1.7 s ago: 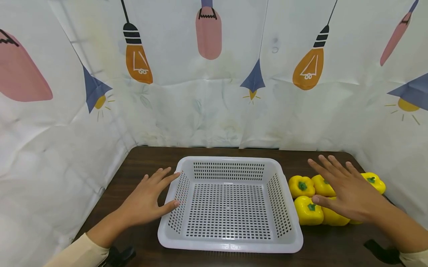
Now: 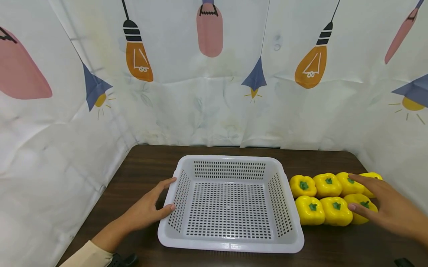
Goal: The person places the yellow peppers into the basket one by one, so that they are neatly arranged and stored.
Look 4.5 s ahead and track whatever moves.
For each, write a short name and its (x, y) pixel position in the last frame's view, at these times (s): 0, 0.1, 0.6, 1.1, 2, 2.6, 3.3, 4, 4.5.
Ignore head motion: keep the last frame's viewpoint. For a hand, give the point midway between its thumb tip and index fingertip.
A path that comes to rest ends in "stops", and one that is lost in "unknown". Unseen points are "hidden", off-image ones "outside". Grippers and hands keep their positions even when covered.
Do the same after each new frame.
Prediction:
yellow bell pepper: (360, 209) (360, 209) (360, 209) (360, 209) (360, 209) (360, 209) (361, 208) (365, 208) (371, 198)
right hand: (347, 191) (348, 193) (354, 197) (356, 205) (357, 207) (354, 206) (362, 211) (367, 208) (375, 198)

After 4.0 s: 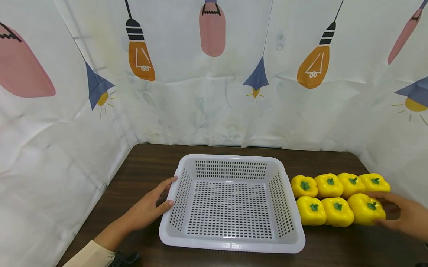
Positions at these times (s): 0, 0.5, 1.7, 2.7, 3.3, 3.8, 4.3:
yellow bell pepper: (366, 209) (372, 198) (354, 180) (328, 171) (315, 166) (307, 165) (298, 162)
right hand: (369, 209) (377, 199) (356, 178) (329, 169) (316, 166) (306, 164) (297, 162)

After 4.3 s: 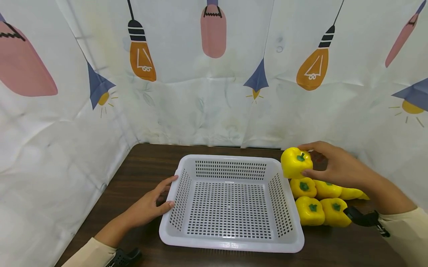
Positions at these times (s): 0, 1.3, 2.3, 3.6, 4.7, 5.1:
yellow bell pepper: (296, 163) (274, 163) (262, 161) (246, 161) (232, 164) (228, 164)
right hand: (296, 163) (273, 163) (260, 160) (242, 160) (228, 163) (224, 165)

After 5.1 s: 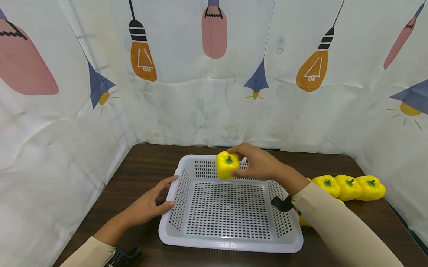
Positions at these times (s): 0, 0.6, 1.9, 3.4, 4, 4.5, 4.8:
yellow bell pepper: (227, 165) (221, 167) (210, 172) (199, 177) (198, 177) stops
right hand: (224, 165) (216, 166) (205, 171) (193, 176) stops

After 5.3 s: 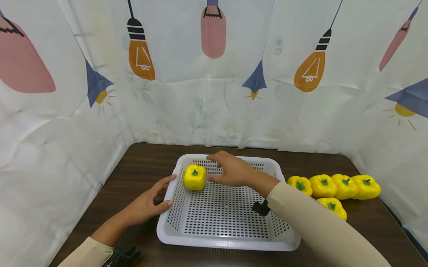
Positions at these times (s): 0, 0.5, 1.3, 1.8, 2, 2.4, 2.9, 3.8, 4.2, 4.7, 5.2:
right hand: (199, 170) (212, 168) (232, 167) (245, 167) (254, 168) (267, 169) (282, 172) (306, 181) (314, 188) (322, 196) (327, 203)

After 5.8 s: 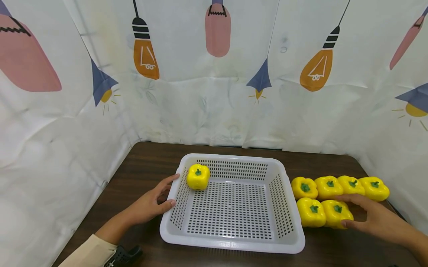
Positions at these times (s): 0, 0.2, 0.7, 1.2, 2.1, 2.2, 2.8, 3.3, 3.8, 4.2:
yellow bell pepper: (337, 214) (337, 215) (338, 214) (342, 207) (339, 191) (336, 190) (324, 184) (312, 183) (303, 180) (295, 177)
right hand: (334, 213) (336, 215) (337, 216) (343, 209) (341, 190) (340, 188) (326, 183) (313, 182) (303, 179) (294, 176)

